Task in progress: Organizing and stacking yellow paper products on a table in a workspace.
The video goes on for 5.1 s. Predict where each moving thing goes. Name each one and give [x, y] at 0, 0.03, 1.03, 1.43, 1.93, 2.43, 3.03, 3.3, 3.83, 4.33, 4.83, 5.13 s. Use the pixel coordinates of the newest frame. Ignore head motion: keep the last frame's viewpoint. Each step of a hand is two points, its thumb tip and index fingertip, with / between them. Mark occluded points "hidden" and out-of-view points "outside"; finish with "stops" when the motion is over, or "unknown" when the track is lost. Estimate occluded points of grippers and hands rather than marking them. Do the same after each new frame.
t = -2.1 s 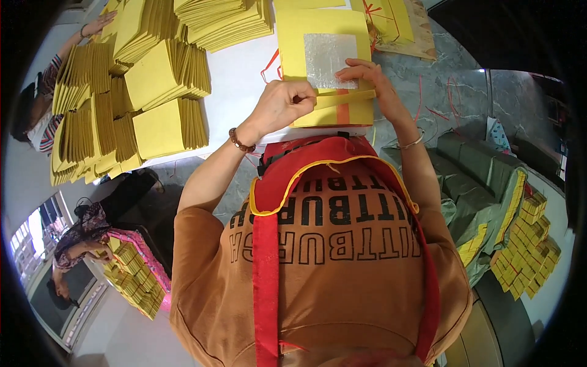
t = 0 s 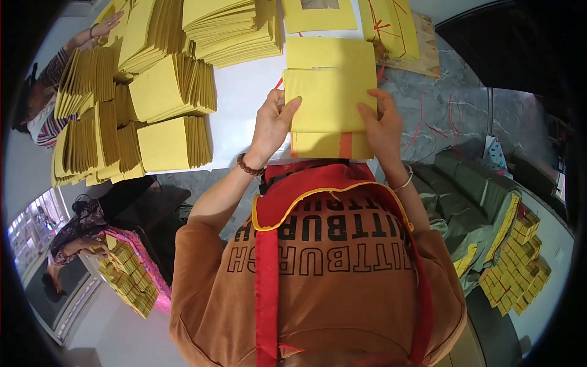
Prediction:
yellow joss paper bundle with silver foil: [330, 100] [330, 100] [330, 98] [330, 99] [330, 97] [247, 86] [253, 94] [251, 93] stops
left hand: [297, 101]/[294, 99] [297, 101]/[294, 99] [346, 129]/[355, 92] [336, 134]/[346, 97] [337, 122]/[351, 97] [248, 105]/[250, 83] [266, 110]/[261, 92] [266, 108]/[261, 91] [315, 154]/[325, 136] [315, 133]/[314, 129] [312, 126]/[311, 126] [310, 124]/[311, 125]
right hand: [361, 106]/[368, 92] [361, 107]/[367, 94] [361, 105]/[365, 98] [335, 146]/[346, 113] [358, 137]/[363, 103] [392, 118]/[393, 93] [372, 120]/[372, 104] [354, 128]/[354, 112] [349, 129]/[350, 116] [378, 118]/[351, 120] [381, 115]/[355, 104] [381, 114]/[356, 102]

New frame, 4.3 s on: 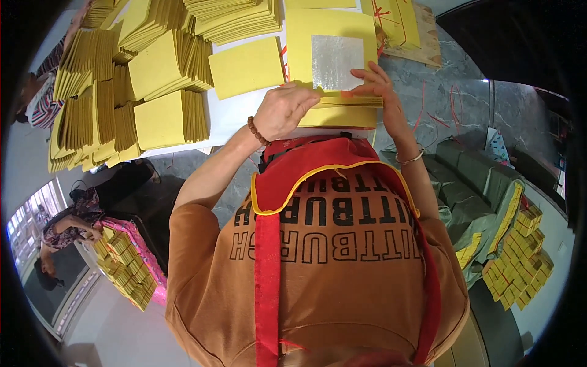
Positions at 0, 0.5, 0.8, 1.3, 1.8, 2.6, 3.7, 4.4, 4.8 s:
yellow joss paper bundle with silver foil: [333, 61] [332, 60] [332, 59] [333, 59] [337, 98] [334, 70] [333, 70] [241, 52] [248, 67]
left hand: [315, 102]/[314, 99] [312, 97]/[311, 98] [309, 95]/[311, 97] [311, 106]/[315, 91] [300, 119]/[318, 107] [305, 70]/[302, 76] [342, 100]/[346, 66] [252, 75]/[245, 46] [249, 87]/[258, 61]
right hand: [379, 86]/[352, 91] [383, 84]/[356, 75] [382, 83]/[356, 73] [358, 99]/[354, 78] [362, 121]/[358, 109] [362, 79]/[367, 61] [338, 117]/[350, 82] [390, 87]/[383, 69] [382, 88]/[373, 77]

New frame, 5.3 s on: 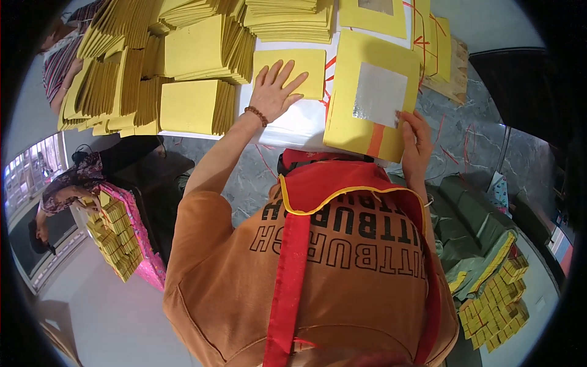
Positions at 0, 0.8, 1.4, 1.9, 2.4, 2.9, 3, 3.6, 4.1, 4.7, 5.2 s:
yellow joss paper bundle with silver foil: [374, 95] [374, 95] [375, 93] [373, 91] [372, 90] [375, 90] [374, 91] [368, 110] [369, 100] stops
left hand: [300, 97]/[305, 74] [333, 109]/[340, 92] [354, 139]/[354, 133] [349, 125]/[348, 126] [346, 120]/[347, 124] [343, 140]/[358, 117] [336, 122]/[354, 103] [334, 130]/[335, 123] [338, 93]/[331, 102] stops
right hand: [405, 126]/[403, 116] [385, 128]/[389, 117] [411, 125]/[390, 125] [410, 127]/[399, 107] [411, 126]/[399, 106] [387, 132]/[389, 120] [389, 132]/[391, 120] [382, 150]/[385, 139] [391, 126]/[405, 103] [390, 114]/[394, 103] [390, 113]/[392, 104]

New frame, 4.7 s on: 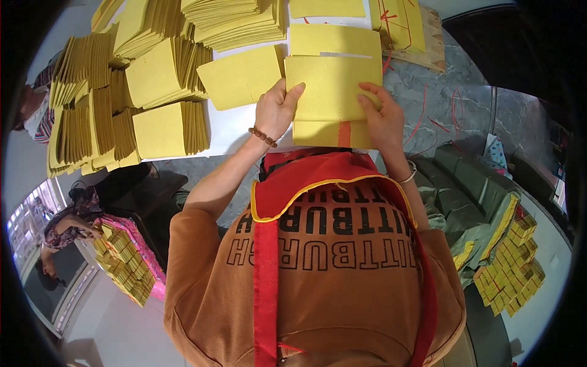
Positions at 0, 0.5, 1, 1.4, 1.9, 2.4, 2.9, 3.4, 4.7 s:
yellow joss paper bundle with silver foil: [333, 88] [331, 89] [332, 89] [333, 90] [332, 87] [237, 98] [248, 78] [248, 73] [243, 74]
left hand: [301, 87]/[295, 95] [300, 85]/[294, 95] [346, 111]/[349, 78] [342, 116]/[348, 82] [339, 110]/[349, 86] [239, 117]/[245, 90] [257, 96]/[259, 71] [258, 95]/[260, 69] [311, 128]/[322, 103]
right hand: [359, 98]/[362, 85] [359, 97]/[360, 86] [360, 97]/[361, 86] [345, 109]/[353, 81] [361, 103]/[366, 76] [383, 93]/[379, 71] [380, 102]/[377, 84] [368, 106]/[375, 84] [357, 106]/[357, 92]

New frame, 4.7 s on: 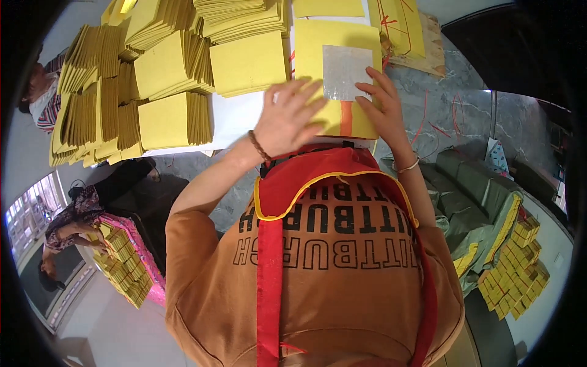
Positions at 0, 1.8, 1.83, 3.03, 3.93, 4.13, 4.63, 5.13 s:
yellow joss paper bundle with silver foil: [339, 76] [339, 70] [339, 72] [341, 70] [339, 71] [339, 72] [341, 71] [345, 103]
left hand: [313, 120]/[324, 93] [319, 109]/[326, 102] [321, 119]/[332, 108] [318, 138]/[344, 120] [323, 130]/[343, 114] [324, 120]/[334, 113] [312, 123]/[320, 85] [301, 119]/[322, 109]
right hand: [359, 99]/[358, 86] [362, 109]/[361, 94] [362, 110]/[361, 95] [376, 117]/[365, 80] [377, 103]/[363, 95] [377, 106]/[364, 95] [366, 104]/[364, 91] [369, 112]/[368, 101]

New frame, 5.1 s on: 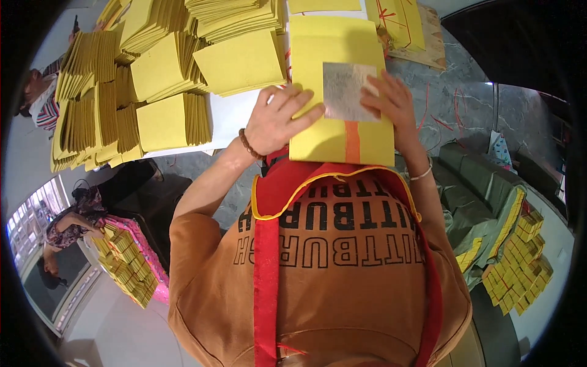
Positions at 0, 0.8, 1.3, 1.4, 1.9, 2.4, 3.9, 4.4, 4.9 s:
yellow joss paper bundle with silver foil: [343, 98] [338, 81] [334, 80] [336, 79] [334, 82] [335, 79] [251, 62] [252, 62] [246, 59]
left hand: [299, 116]/[320, 105] [308, 85]/[305, 83] [300, 81]/[291, 71] [311, 86]/[301, 65] [347, 117]/[352, 87] [338, 109]/[340, 73] [248, 81]/[259, 55] [257, 88]/[262, 54] [258, 82]/[261, 49]
right hand: [368, 107]/[367, 96] [362, 100]/[364, 81] [361, 91]/[363, 75] [361, 90]/[364, 74] [359, 88]/[368, 63] [335, 92]/[344, 62] [393, 88]/[390, 77] [385, 86]/[385, 74] [357, 98]/[358, 81]

